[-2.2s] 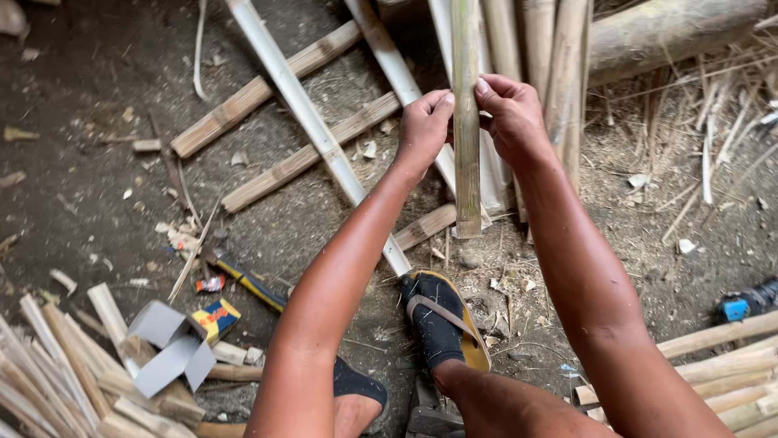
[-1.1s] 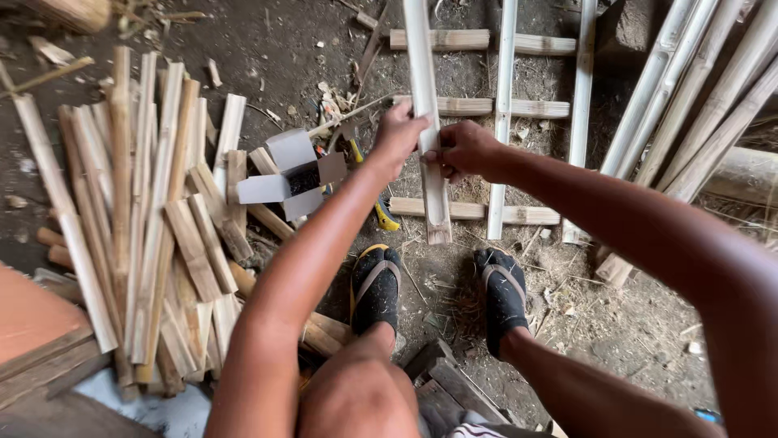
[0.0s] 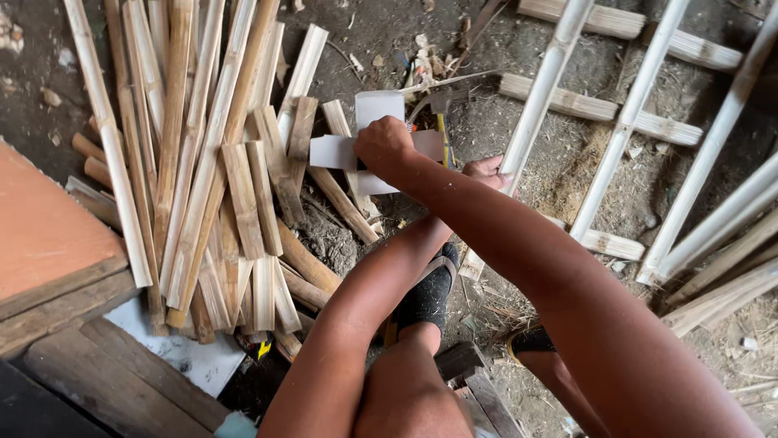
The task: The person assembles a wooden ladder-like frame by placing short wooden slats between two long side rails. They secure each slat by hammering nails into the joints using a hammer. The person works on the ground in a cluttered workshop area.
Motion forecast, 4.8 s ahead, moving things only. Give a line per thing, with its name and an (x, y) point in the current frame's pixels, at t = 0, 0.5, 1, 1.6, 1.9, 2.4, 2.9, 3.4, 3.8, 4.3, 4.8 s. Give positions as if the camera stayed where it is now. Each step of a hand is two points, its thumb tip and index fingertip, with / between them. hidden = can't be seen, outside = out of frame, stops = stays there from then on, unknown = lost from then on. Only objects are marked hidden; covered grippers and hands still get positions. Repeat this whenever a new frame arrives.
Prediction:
long pale bamboo slat: (532, 119) (555, 131) (661, 170) (637, 189) (636, 205) (638, 199) (629, 206) (627, 209) (628, 211) stops
left hand: (516, 173)/(524, 158) (538, 178)/(536, 158) (654, 182)/(660, 175) (660, 182)/(674, 127) (653, 182)/(667, 131) (654, 182)/(670, 133) (651, 182)/(660, 133) (654, 185)/(659, 136) (652, 185)/(661, 137) stops
right hand: (375, 152)/(376, 152) (445, 140)/(454, 136) (656, 248)/(653, 241) (641, 251)/(638, 248) (620, 270)/(618, 265) (615, 268)/(614, 263) (613, 268)/(613, 263) (613, 270)/(614, 265) (620, 272)/(618, 271) (615, 268)/(615, 265) (607, 264)/(603, 265)

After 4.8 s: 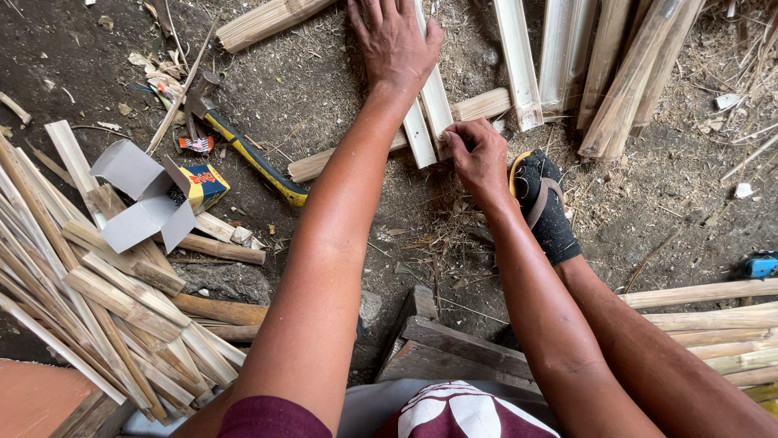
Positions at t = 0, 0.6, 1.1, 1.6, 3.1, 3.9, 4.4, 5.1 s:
long pale bamboo slat: (429, 77) (429, 80) (431, 82) (431, 83) (416, 67) (233, 124) (222, 130) (222, 130)
yellow and black claw hammer: (243, 147) (243, 147) (243, 147) (243, 147) (243, 147) (243, 147) (270, 162) (257, 159)
left hand: (429, 22)/outside (425, 23)/outside (426, 19)/outside (427, 18)/outside (427, 11)/outside (209, 140)/(222, 134) (273, 208)/(275, 201) (294, 200)/(296, 194)
right hand: (449, 136)/(449, 138) (451, 139)/(451, 139) (448, 137)/(450, 137) (446, 136)/(448, 137) (449, 131)/(443, 140) (313, 182)/(313, 184) (278, 182)/(289, 170) (255, 189)/(266, 173)

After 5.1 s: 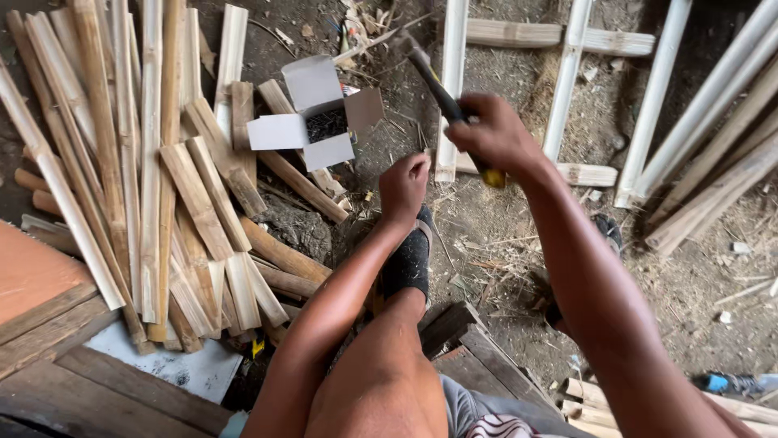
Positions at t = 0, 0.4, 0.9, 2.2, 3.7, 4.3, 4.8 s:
long pale bamboo slat: (453, 67) (464, 85) (456, 84) (452, 78) (445, 89) stops
yellow and black claw hammer: (447, 107) (500, 180) (488, 191) (478, 115) (468, 127) stops
left hand: (425, 161)/(426, 157) (452, 151)/(453, 156) (451, 148)/(451, 151) (429, 169)/(422, 154) (447, 176)/(419, 157) stops
right hand: (449, 131)/(451, 123) (500, 215)/(488, 229) (491, 225)/(489, 241) (453, 139)/(461, 140) (446, 142)/(453, 144) stops

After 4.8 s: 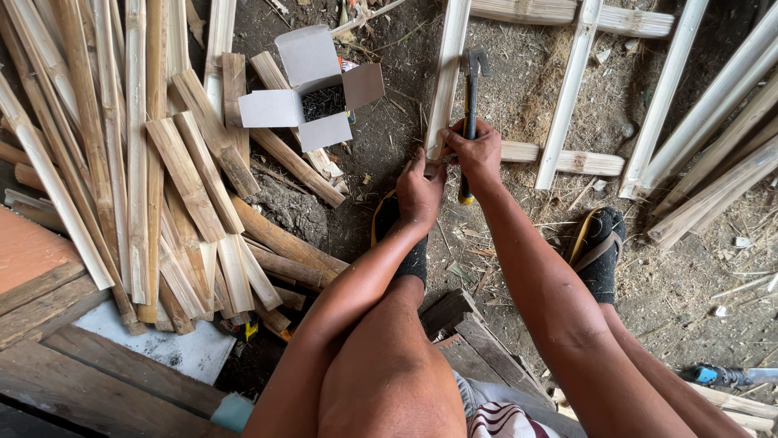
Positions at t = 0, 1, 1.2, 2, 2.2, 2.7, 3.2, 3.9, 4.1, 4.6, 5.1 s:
long pale bamboo slat: (447, 73) (448, 55) (454, 43) (467, 31) (467, 30) (459, 26) stops
yellow and black claw hammer: (470, 116) (467, 172) (497, 218) (475, 187) (480, 175) (405, 131) (412, 129) (575, 79) (556, 72) (513, 61) (513, 21)
left hand: (444, 164)/(421, 147) (443, 166)/(423, 153) (443, 165)/(420, 147) (449, 166)/(434, 157) (456, 169)/(432, 153) (320, 97)/(326, 108) (318, 101)/(319, 106) (444, 21)/(441, 8) (455, 2)/outside (463, 20)/(465, 9) (461, 13)/(462, 5)
right hand: (444, 133)/(451, 133) (471, 195)/(476, 206) (484, 223)/(481, 220) (480, 200)/(487, 207) (482, 190)/(486, 209) (404, 154)/(417, 174) (409, 153)/(424, 176) (558, 113)/(551, 130) (549, 120)/(539, 127) (514, 99)/(512, 118) (505, 64)/(519, 72)

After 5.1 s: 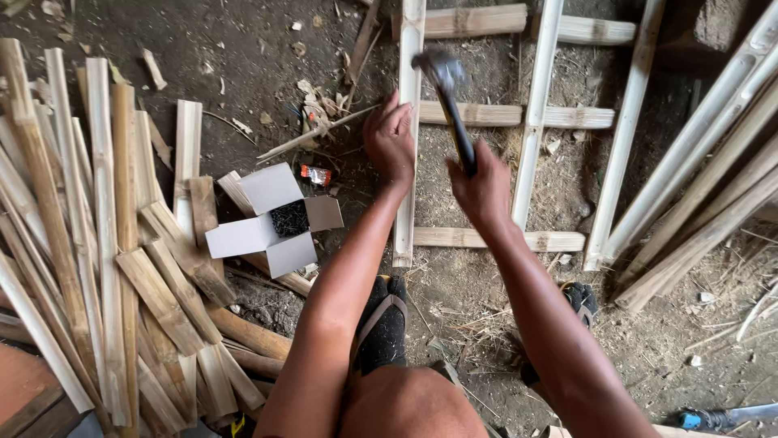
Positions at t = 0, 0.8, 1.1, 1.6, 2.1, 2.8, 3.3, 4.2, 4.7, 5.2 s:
long pale bamboo slat: (408, 122) (406, 114) (409, 113) (409, 112) (412, 115) (391, 117) (391, 117) (397, 121) (392, 117) (388, 124)
yellow and black claw hammer: (456, 124) (440, 82) (452, 133) (447, 149) (470, 148) (348, 190) (392, 187) (464, 205) stops
short tan bamboo slat: (463, 22) (463, 22) (463, 22) (463, 22) (463, 22) (463, 22) (463, 22) (451, 49) stops
left hand: (408, 113)/(408, 106) (420, 128)/(388, 107) (421, 125)/(388, 107) (422, 127)/(392, 109) (423, 127)/(389, 108) (277, 208)/(279, 210) (277, 205)/(278, 203) (414, 72)/(412, 68) (407, 71)/(406, 63) (406, 70)/(402, 64)
right hand: (453, 162)/(467, 169) (441, 119)/(454, 100) (450, 166)/(459, 171) (459, 172)/(465, 183) (472, 175)/(478, 188) (351, 235)/(372, 243) (391, 225)/(406, 240) (441, 70)/(448, 31) (444, 50)/(435, 27) (457, 54)/(442, 28)

